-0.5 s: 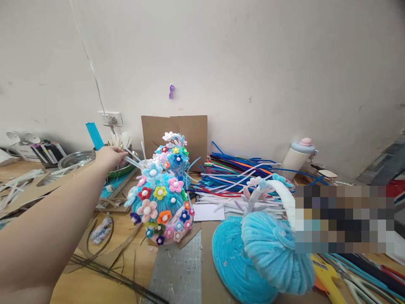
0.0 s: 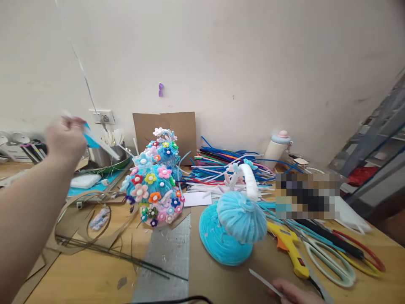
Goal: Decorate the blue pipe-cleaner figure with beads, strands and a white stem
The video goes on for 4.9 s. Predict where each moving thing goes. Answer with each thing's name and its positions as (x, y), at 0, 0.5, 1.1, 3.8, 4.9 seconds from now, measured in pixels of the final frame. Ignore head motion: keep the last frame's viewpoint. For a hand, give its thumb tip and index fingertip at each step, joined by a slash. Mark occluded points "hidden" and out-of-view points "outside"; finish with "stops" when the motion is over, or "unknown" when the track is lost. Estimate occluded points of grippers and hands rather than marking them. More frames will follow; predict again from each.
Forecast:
pair of translucent glue sticks: (92, 137) hidden (220, 282) hidden (204, 272)
single long translucent glue stick: hidden outside outside hidden (242, 288)
black power cord: (180, 300) (180, 300) outside hidden outside

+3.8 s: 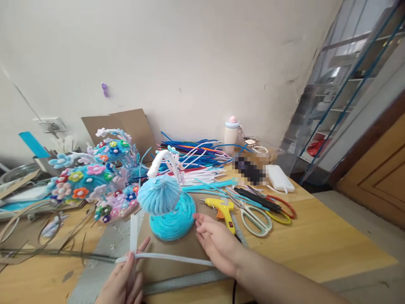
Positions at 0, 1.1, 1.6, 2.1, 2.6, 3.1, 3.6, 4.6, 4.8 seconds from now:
pair of translucent glue sticks: hidden (133, 253) (142, 257) (162, 264) (163, 255) (172, 247) (171, 263) outside outside
single long translucent glue stick: hidden (168, 259) (142, 286) (160, 289) (157, 270) (164, 264) (156, 293) outside outside
right hand: (201, 231)/(194, 216) (188, 235)/(189, 215) outside/(145, 282) (159, 290)/(163, 296) (160, 273)/(161, 283) (169, 265)/(167, 273) (152, 293)/(157, 286) outside outside

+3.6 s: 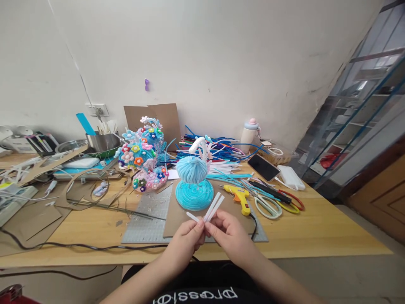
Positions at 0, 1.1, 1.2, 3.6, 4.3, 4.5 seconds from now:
pair of translucent glue sticks: (212, 209) (214, 233) (214, 235) hidden (210, 219) (214, 216)
single long translucent glue stick: (202, 225) (200, 242) (200, 244) hidden (200, 228) (202, 227)
thin dark floral wires: (114, 209) (114, 209) (114, 209) (121, 207) (127, 207) (127, 207)
left hand: (208, 218)/(201, 238) (204, 238)/(197, 257) (202, 241)/(195, 261) unknown
right hand: (201, 222)/(200, 223) (202, 247)/(200, 257) (202, 251)/(205, 260) (169, 222)/(164, 225) (201, 228)/(199, 238) (204, 228)/(203, 243)

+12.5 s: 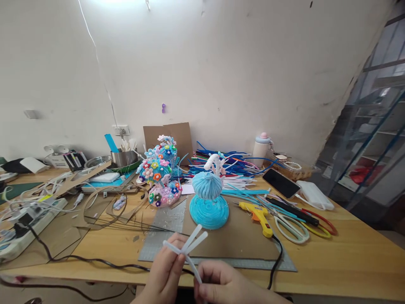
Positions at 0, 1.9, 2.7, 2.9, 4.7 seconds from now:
pair of translucent glue sticks: (191, 244) (229, 271) (213, 249) (209, 244) (236, 264)
single long translucent glue stick: (190, 260) (212, 287) (207, 265) (206, 259) (223, 275)
left hand: (183, 252)/(192, 261) (219, 290)/outside unknown
right hand: (200, 285)/(199, 289) (235, 249)/(229, 277) (200, 245)/(195, 247) (212, 263)/(207, 265) (235, 263)/(231, 272)

